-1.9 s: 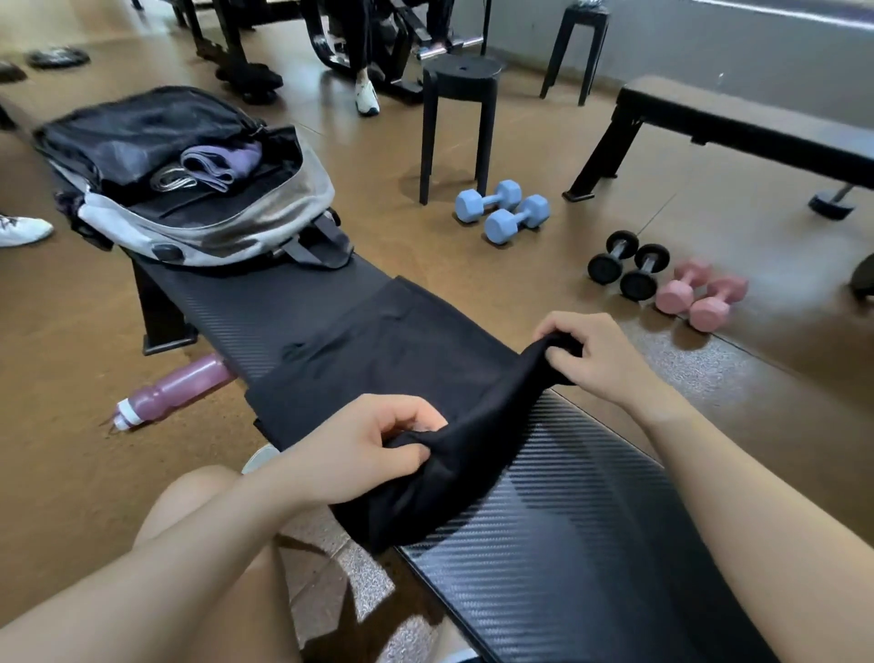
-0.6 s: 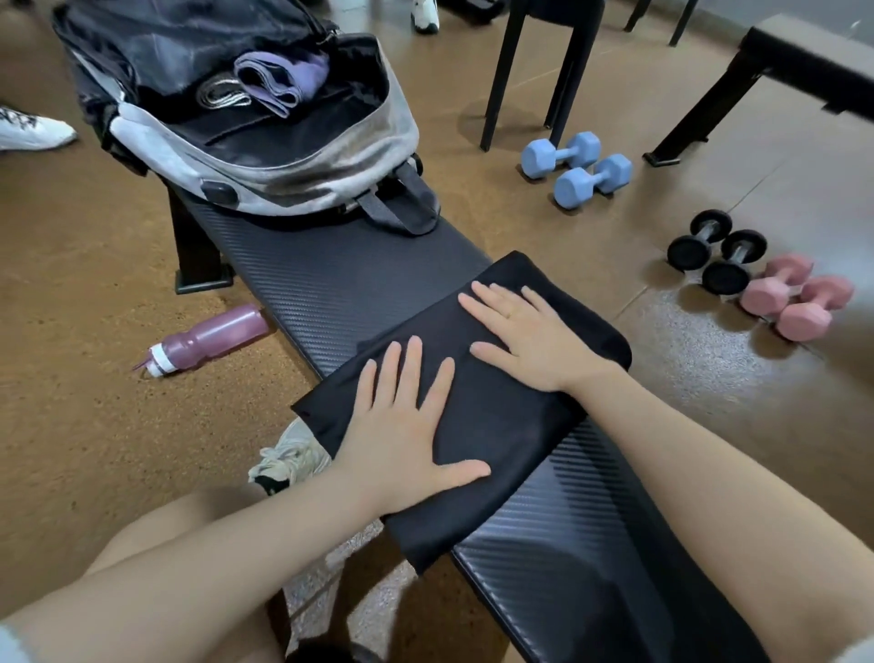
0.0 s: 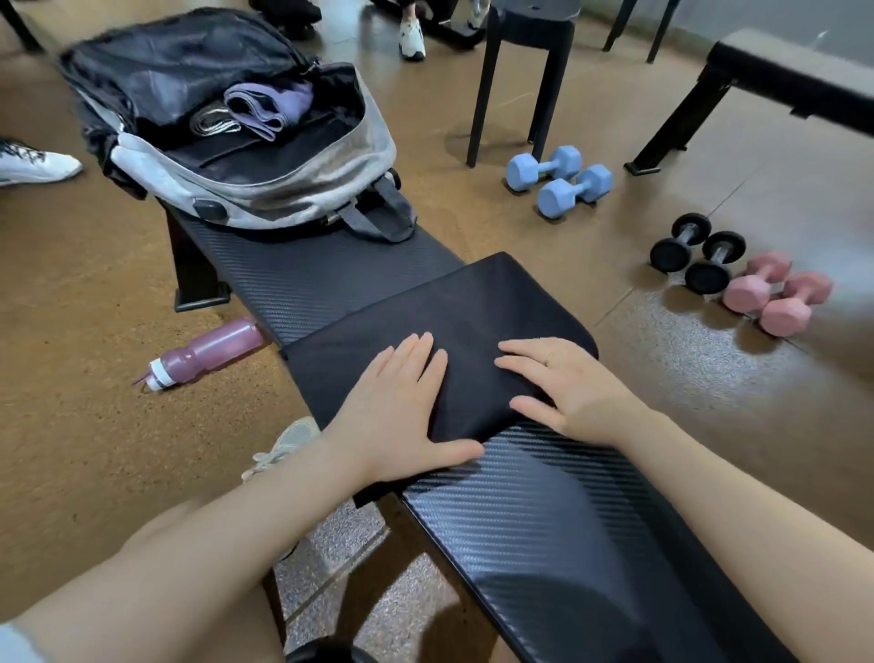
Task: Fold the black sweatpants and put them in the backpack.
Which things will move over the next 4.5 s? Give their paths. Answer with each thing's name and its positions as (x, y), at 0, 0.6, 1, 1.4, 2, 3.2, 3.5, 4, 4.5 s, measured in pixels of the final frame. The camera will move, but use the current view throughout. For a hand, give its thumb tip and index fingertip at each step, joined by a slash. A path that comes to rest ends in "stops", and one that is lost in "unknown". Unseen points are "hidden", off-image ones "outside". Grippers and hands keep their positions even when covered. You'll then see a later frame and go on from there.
black sweatpants: (444, 358) (442, 342) (530, 461) (477, 410) (477, 393) (406, 378) (390, 375) (374, 368) (395, 360)
left hand: (484, 450)/(446, 342) (389, 384)/(399, 343) (433, 341)/(447, 329) (413, 305)/(416, 285) (466, 361)/(465, 306) (388, 346)/(384, 299) (378, 323)/(364, 291) (358, 288)/(367, 297) (405, 270)/(408, 267)
right hand: (509, 400)/(500, 361) (548, 362)/(531, 343) (646, 382)/(588, 368) (550, 340)/(560, 336) (545, 345)/(560, 317) (408, 285)/(427, 283) (374, 311)/(361, 305) (336, 380)/(361, 284) (431, 285)/(465, 241)

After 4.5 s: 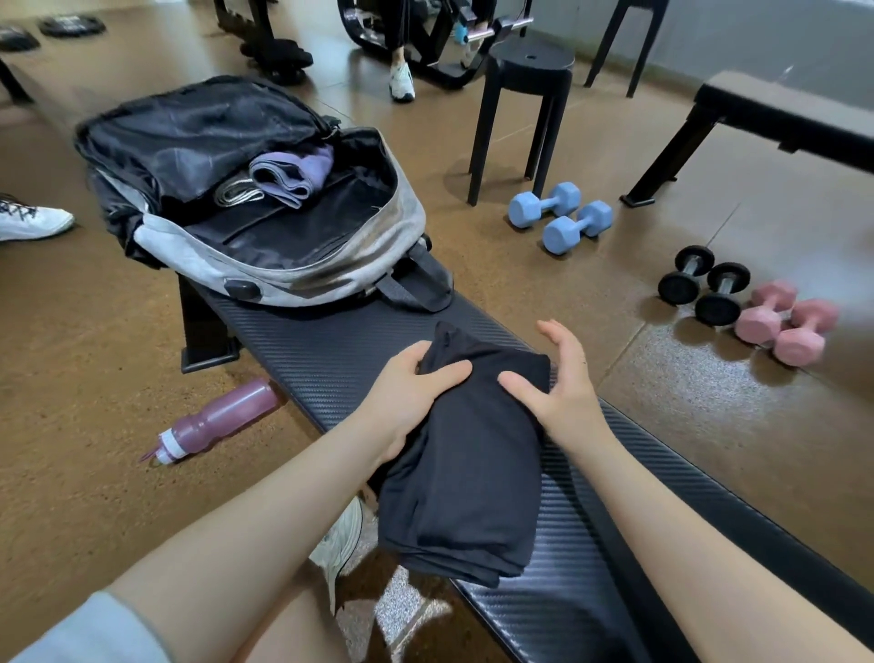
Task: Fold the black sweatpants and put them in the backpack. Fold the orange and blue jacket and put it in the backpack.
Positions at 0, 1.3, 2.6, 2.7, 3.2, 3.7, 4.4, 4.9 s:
black sweatpants: (464, 458) (308, 209) hidden hidden hidden hidden hidden hidden
left hand: (471, 362)/(470, 355) (305, 193)/(306, 149) (869, 522)/outside outside outside outside outside outside
right hand: (495, 372)/(526, 323) (343, 174)/(390, 181) outside outside outside outside outside outside

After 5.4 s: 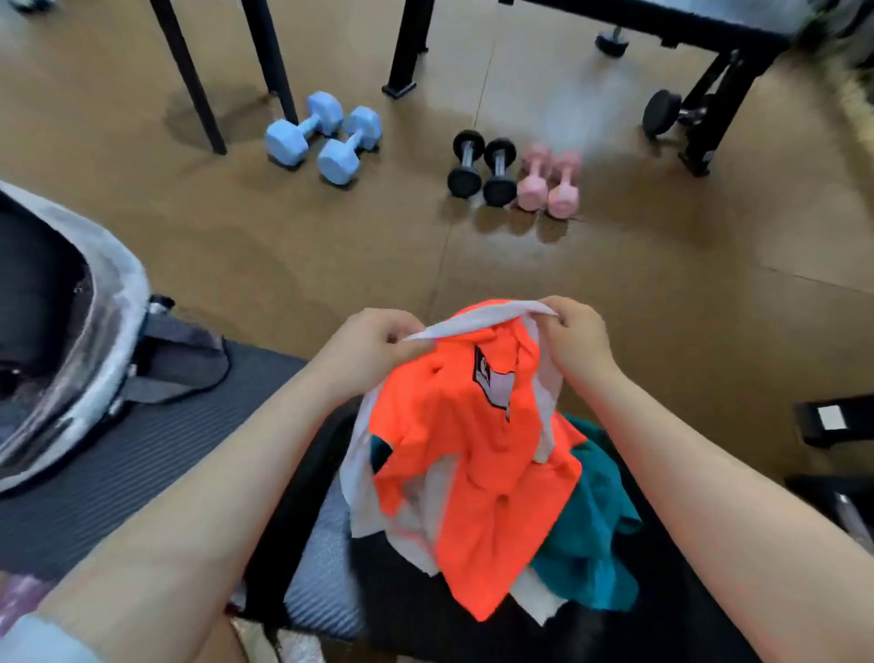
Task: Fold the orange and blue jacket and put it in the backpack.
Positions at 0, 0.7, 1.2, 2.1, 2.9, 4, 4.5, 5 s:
orange and blue jacket: (481, 458) (443, 447) (466, 439) (383, 476) (377, 490) outside hidden hidden
left hand: (432, 343)/(431, 350) (437, 480)/(462, 442) (398, 504)/(404, 510) (224, 507)/(233, 501) (351, 502)/(371, 492) outside unknown
right hand: (537, 315)/(527, 322) (519, 487)/(536, 461) (640, 448)/(620, 442) (493, 449)/(498, 415) (498, 513)/(501, 521) outside unknown

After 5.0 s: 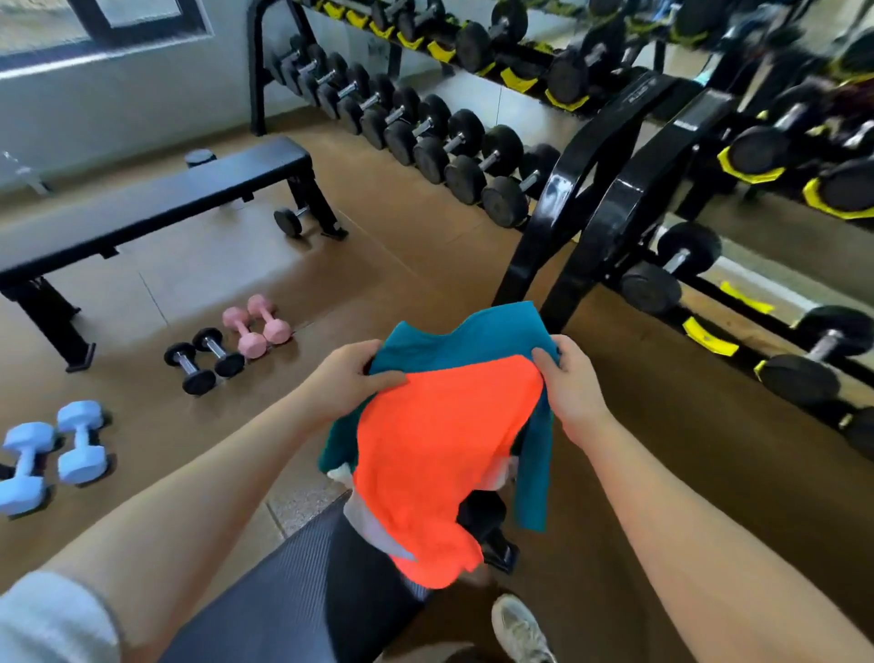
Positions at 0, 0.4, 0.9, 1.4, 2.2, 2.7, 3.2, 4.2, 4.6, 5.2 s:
orange and blue jacket: (440, 437) (553, 360) (531, 358) (406, 494) (271, 617) (285, 614) (313, 596) (340, 577) (330, 576) (292, 613)
left hand: (407, 378)/(390, 373) (492, 270)/(495, 276) (443, 337)/(443, 339) (314, 503)/(320, 493) outside (335, 643)/(340, 633) (400, 589)/(402, 581) (368, 610)/(371, 583) (205, 630)/(197, 610) (175, 646)/(155, 654)
right hand: (532, 346)/(524, 347) (652, 293)/(639, 295) (567, 364)/(559, 364) (404, 556)/(390, 533) outside (394, 554)/(393, 547) (439, 480)/(444, 487) (409, 535)/(408, 519) (268, 552)/(263, 556) (223, 596)/(211, 600)

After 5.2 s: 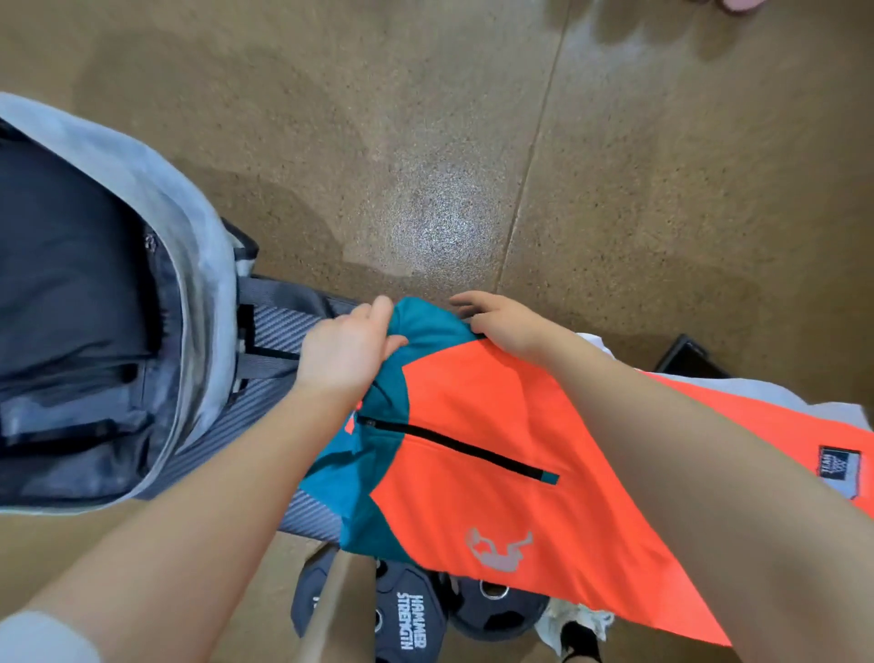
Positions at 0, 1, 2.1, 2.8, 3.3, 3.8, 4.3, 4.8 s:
orange and blue jacket: (546, 472) (604, 460) (622, 499) (618, 488) (603, 480) (607, 493) (643, 506) (658, 517)
left hand: (403, 335)/(376, 313) (460, 308)/(429, 306) (449, 399)/(423, 387) (544, 414)/(545, 372) (550, 463)/(551, 365) (650, 467)/(644, 450) (665, 467)/(682, 461) (771, 491)/(771, 469)
right hand: (473, 328)/(449, 306) (608, 297)/(600, 279) (611, 450)/(629, 435) (685, 403)/(662, 375) (709, 410)/(701, 415) (771, 488)/(745, 458) outside outside

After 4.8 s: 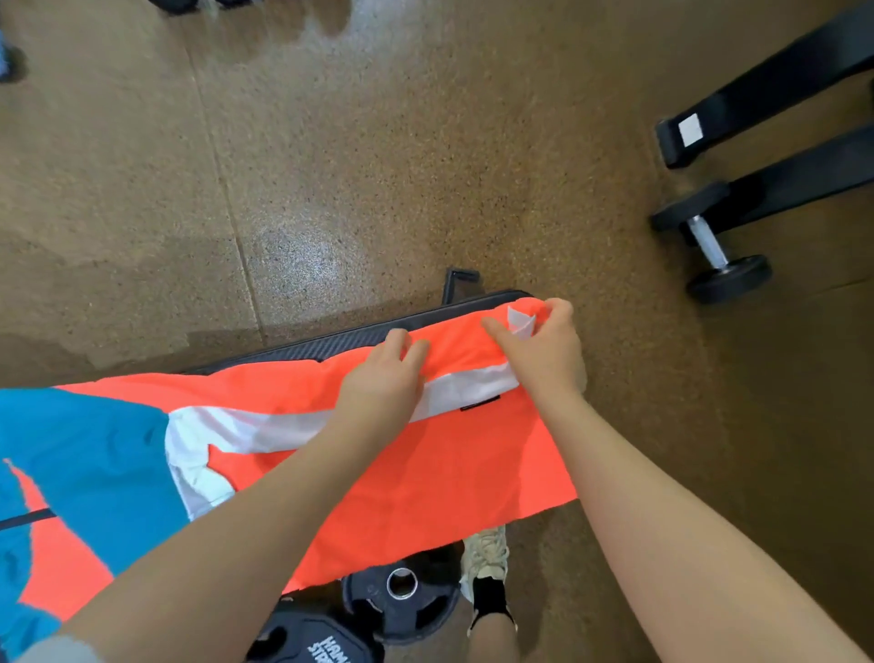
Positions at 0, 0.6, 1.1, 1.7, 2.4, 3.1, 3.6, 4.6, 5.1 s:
orange and blue jacket: (294, 472) (316, 465) (314, 470) (286, 478) (250, 478) (222, 478) (199, 489) (255, 471) (252, 520)
left hand: (410, 387)/(412, 366) (418, 408)/(422, 348) (406, 425)/(415, 359) (295, 489)/(282, 424) (13, 421)/(18, 418) (130, 579)/(118, 461) (96, 628)/(113, 523) (161, 605)/(149, 574) outside
right hand: (491, 319)/(541, 308) (560, 357)/(565, 340) (579, 323)/(568, 317) (460, 430)/(478, 398) (264, 357)/(263, 353) (196, 523)/(239, 446) (152, 608)/(197, 539) (243, 581)/(253, 555) (262, 662)/(251, 655)

